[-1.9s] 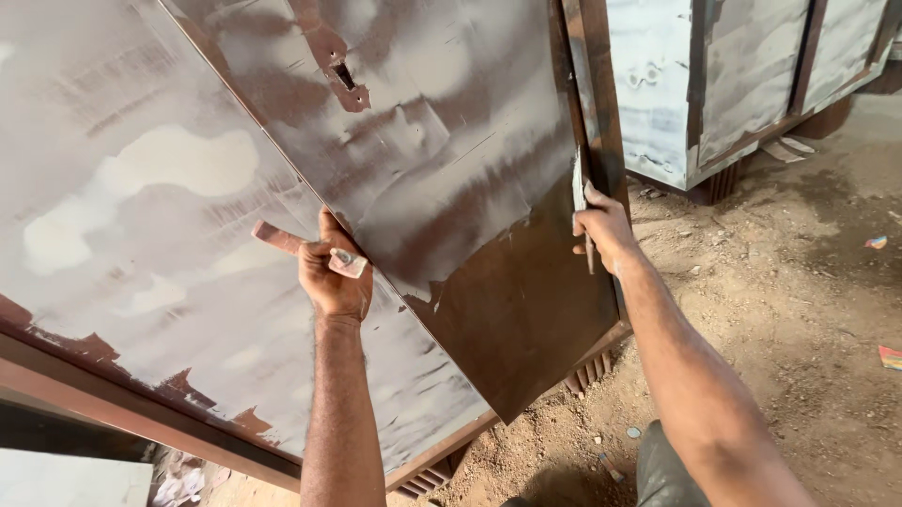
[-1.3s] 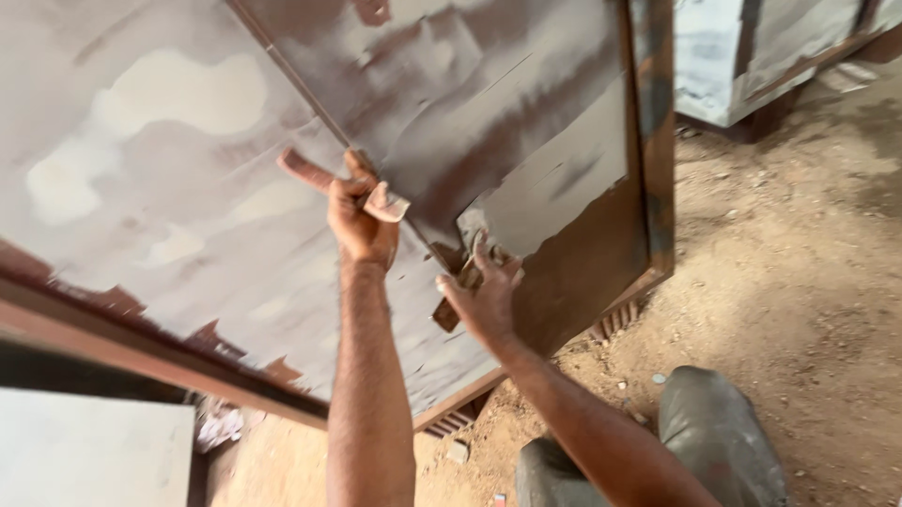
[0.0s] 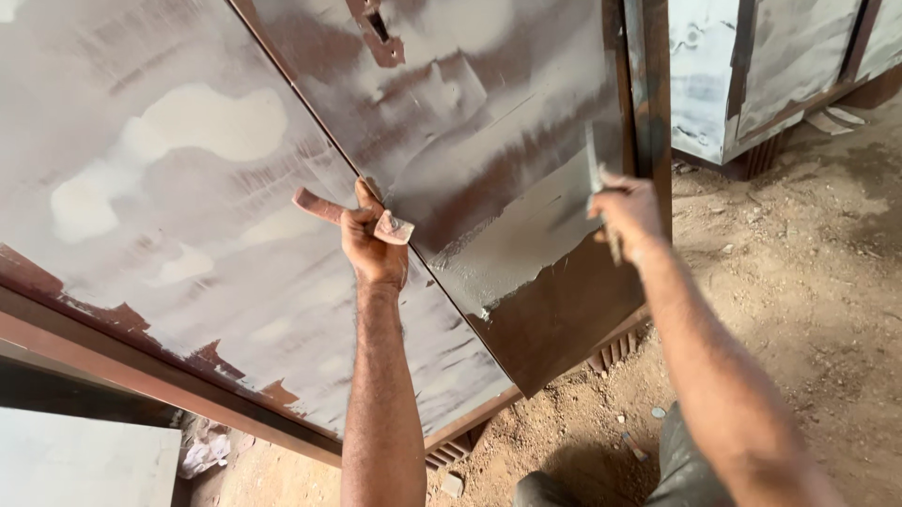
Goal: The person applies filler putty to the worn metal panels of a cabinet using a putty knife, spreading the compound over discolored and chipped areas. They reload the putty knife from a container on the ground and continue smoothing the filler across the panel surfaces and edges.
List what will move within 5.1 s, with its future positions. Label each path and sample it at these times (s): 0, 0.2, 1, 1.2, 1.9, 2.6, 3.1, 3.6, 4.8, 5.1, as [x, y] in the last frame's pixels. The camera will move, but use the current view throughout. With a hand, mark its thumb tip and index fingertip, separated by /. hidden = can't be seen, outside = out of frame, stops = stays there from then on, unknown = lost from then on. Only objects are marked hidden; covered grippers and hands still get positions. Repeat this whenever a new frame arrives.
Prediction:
wide T-shaped putty knife: [599, 183] [533, 230] [575, 311] [586, 271] [625, 254] [491, 345] [587, 318] [623, 230] [598, 313] [594, 310]
narrow metal strip scraper: [352, 217] [360, 210] [397, 265] [388, 290] [377, 305] [407, 294] [401, 291] [392, 289] [401, 332] [383, 360]
brown cabinet door with keyhole and gray putty streaks: [479, 155] [489, 168] [474, 157] [442, 146] [445, 149] [492, 181] [484, 174] [465, 155] [463, 185] [449, 200]
left hand: [367, 202]/[366, 168] [373, 194]/[376, 169] [399, 250]/[400, 220] [398, 279]/[397, 249] [389, 294]/[386, 274] [422, 286]/[420, 273] [412, 278]/[411, 265] [407, 278]/[404, 256] [404, 321]/[409, 324] [389, 352]/[401, 352]
right hand: [589, 199]/[590, 171] [530, 257]/[532, 225] [574, 343]/[566, 304] [578, 296]/[567, 268] [607, 283]/[612, 249] [445, 353]/[477, 309] [565, 331]/[577, 304] [609, 249]/[613, 216] [585, 335]/[574, 303] [574, 332]/[575, 302]

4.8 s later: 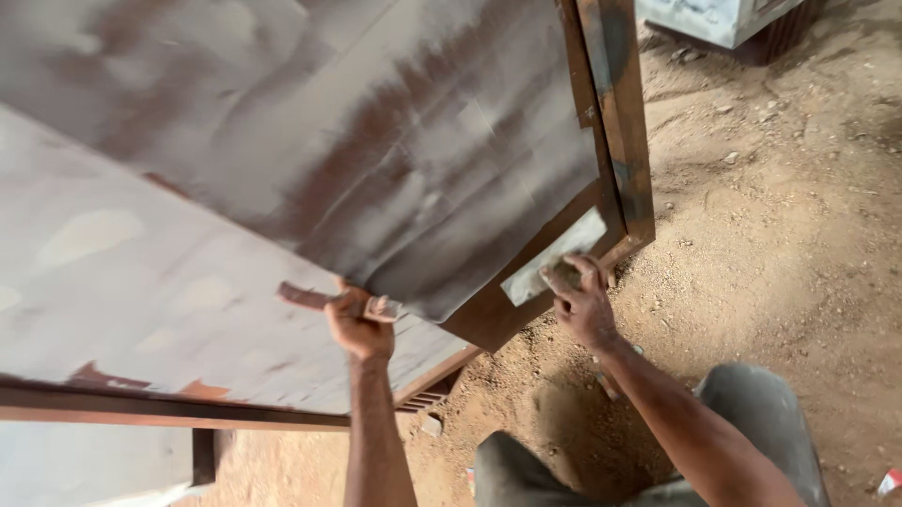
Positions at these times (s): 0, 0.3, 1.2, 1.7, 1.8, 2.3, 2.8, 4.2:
wide T-shaped putty knife: [557, 262] [556, 256] [568, 225] [467, 337] [452, 348] [611, 201] [544, 238] [587, 276]
narrow metal strip scraper: [337, 303] [321, 334] [341, 307] [370, 298] [370, 299] [354, 306] [356, 306] [348, 320]
brown cabinet door with keyhole and gray putty streaks: [388, 120] [375, 142] [396, 153] [421, 175] [422, 183] [407, 146] [408, 156] [400, 158]
left hand: [340, 290]/[346, 292] [328, 324]/[340, 324] [354, 305]/[357, 307] [381, 290]/[384, 292] [382, 293]/[389, 287] [366, 299]/[367, 273] [371, 299]/[369, 263] [357, 312]/[353, 270]
right hand: [545, 285]/[527, 254] [536, 279]/[533, 249] [551, 254]/[558, 213] [420, 345]/[454, 306] [417, 365]/[434, 331] [594, 235]/[609, 190] [546, 272]/[544, 244] [597, 250]/[597, 253]

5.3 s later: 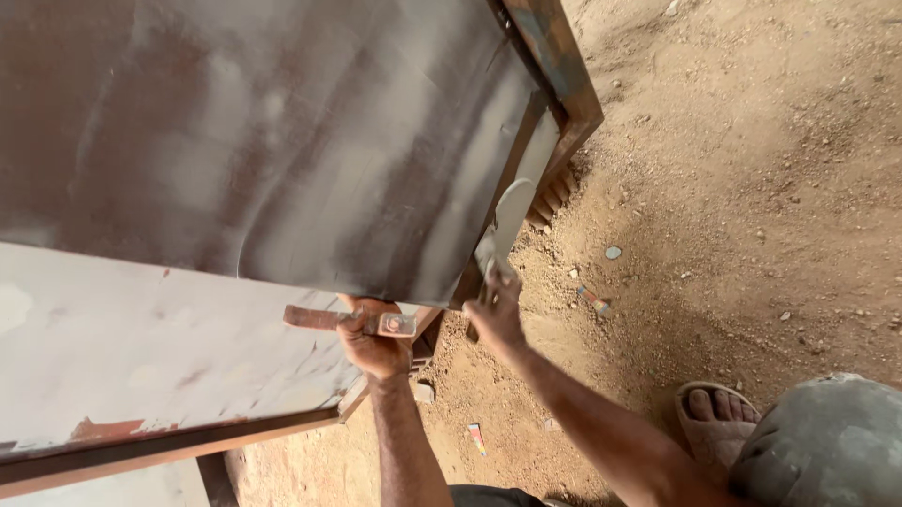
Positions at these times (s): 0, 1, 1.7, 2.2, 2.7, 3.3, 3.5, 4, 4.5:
wide T-shaped putty knife: [488, 265] [578, 111] [515, 217] [467, 317] [600, 153] [558, 172] [592, 174] [563, 184] [610, 222]
narrow metal strip scraper: [350, 323] [362, 319] [360, 325] [361, 317] [358, 314] [356, 318] [357, 316] [363, 311] [421, 322]
brown cabinet door with keyhole and gray putty streaks: [289, 127] [318, 160] [325, 176] [337, 189] [337, 193] [334, 183] [336, 185] [348, 202] [330, 186]
left hand: [366, 308]/[356, 286] [372, 312]/[353, 261] [373, 313]/[362, 283] [373, 303]/[369, 285] [369, 303]/[351, 260] [368, 309]/[354, 272] [369, 302]/[350, 264] [372, 303]/[341, 278] [417, 285]/[379, 281]
right hand: [463, 299]/[489, 249] [578, 131]/[569, 89] [511, 255]/[503, 212] [459, 345]/[455, 308] [595, 181]/[587, 147] [568, 186]/[550, 162] [592, 191]/[576, 163] [562, 197]/[549, 175] [610, 234]/[599, 204]

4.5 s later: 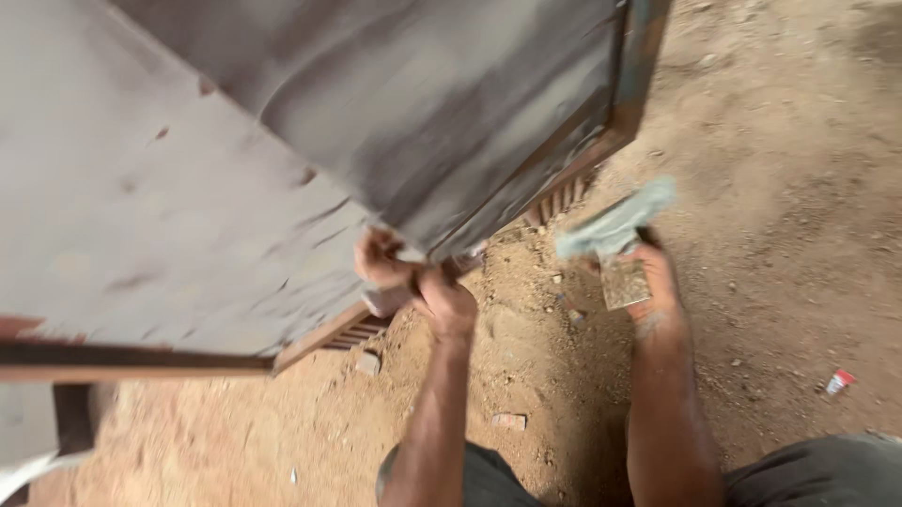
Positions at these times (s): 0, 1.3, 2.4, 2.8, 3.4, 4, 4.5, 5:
wide T-shaped putty knife: [617, 237] [540, 219] [504, 271] [493, 266] [86, 468] outside [135, 503] [137, 492]
brown cabinet door with keyhole and gray putty streaks: [416, 92] outside stops
left hand: [427, 242]/[386, 226] [572, 279]/[584, 279] [526, 327]/[533, 329] [520, 331]/[529, 320] [204, 448]/[211, 429] outside outside/[214, 489] [202, 505]/[219, 484]
right hand: [615, 247]/[610, 217] [643, 219]/[656, 175] [607, 195]/[642, 137] [610, 209]/[649, 161] [379, 376]/[351, 339] [328, 366]/[287, 343] [335, 374]/[301, 347] [350, 385]/[312, 367]

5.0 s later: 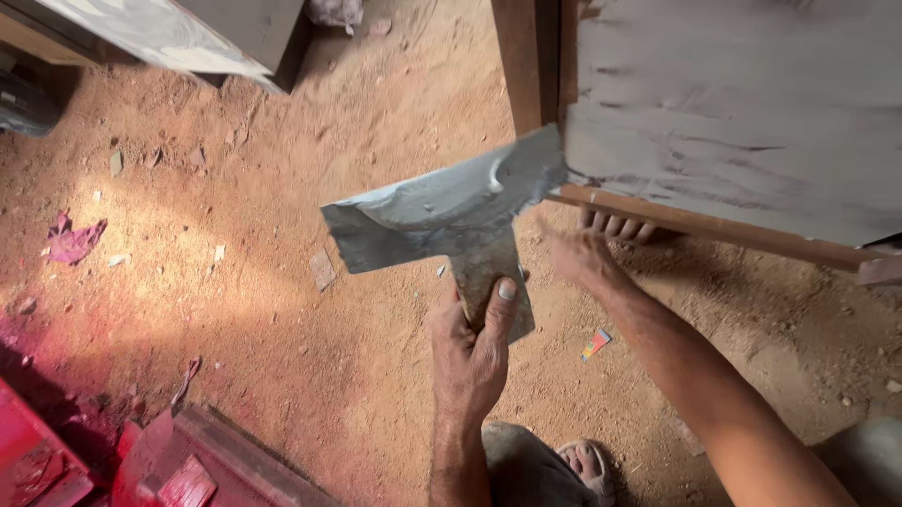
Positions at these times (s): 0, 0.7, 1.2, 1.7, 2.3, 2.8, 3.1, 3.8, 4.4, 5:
wide T-shaped putty knife: [455, 214] outside outside outside hidden hidden hidden outside outside outside
narrow metal strip scraper: hidden hidden hidden [869, 377] [890, 365] [860, 354] [851, 362] [834, 376] [843, 386] [851, 411]
left hand: [509, 286]/[512, 272] outside outside [898, 399]/[838, 399] [868, 397]/[896, 410] [831, 382]/[851, 394] [833, 389]/[843, 399] [818, 408]/[824, 415] [826, 422]/[825, 428] [840, 446]/[834, 451]
right hand: [559, 254]/[540, 207] outside outside outside unknown

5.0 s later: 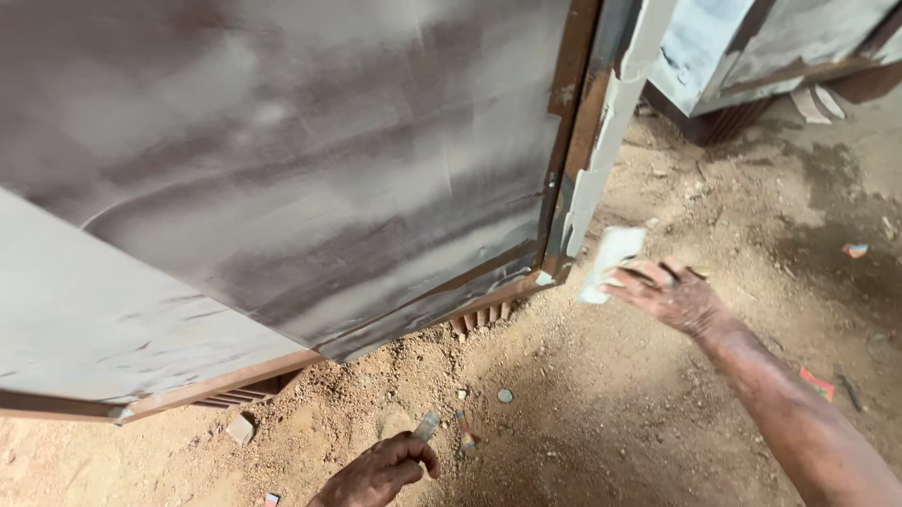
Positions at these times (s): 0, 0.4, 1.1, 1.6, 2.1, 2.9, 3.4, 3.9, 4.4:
wide T-shaped putty knife: [616, 265] [573, 268] [667, 226] outside [723, 90] [606, 272] [628, 276] [635, 208] [621, 240]
narrow metal strip scraper: [419, 439] [399, 454] [388, 449] hidden hidden [404, 448] [424, 423] [495, 397] [458, 407]
left hand: [419, 474]/[427, 477] [400, 483]/[407, 492] [391, 479]/[396, 488] unknown
right hand: [636, 268]/[586, 275] [589, 276]/[553, 284] [665, 263]/[629, 247] [775, 20]/outside [696, 153]/[642, 135] [588, 297]/[565, 273] [629, 310]/[584, 290] [688, 230]/[611, 229] [585, 266]/[585, 252]

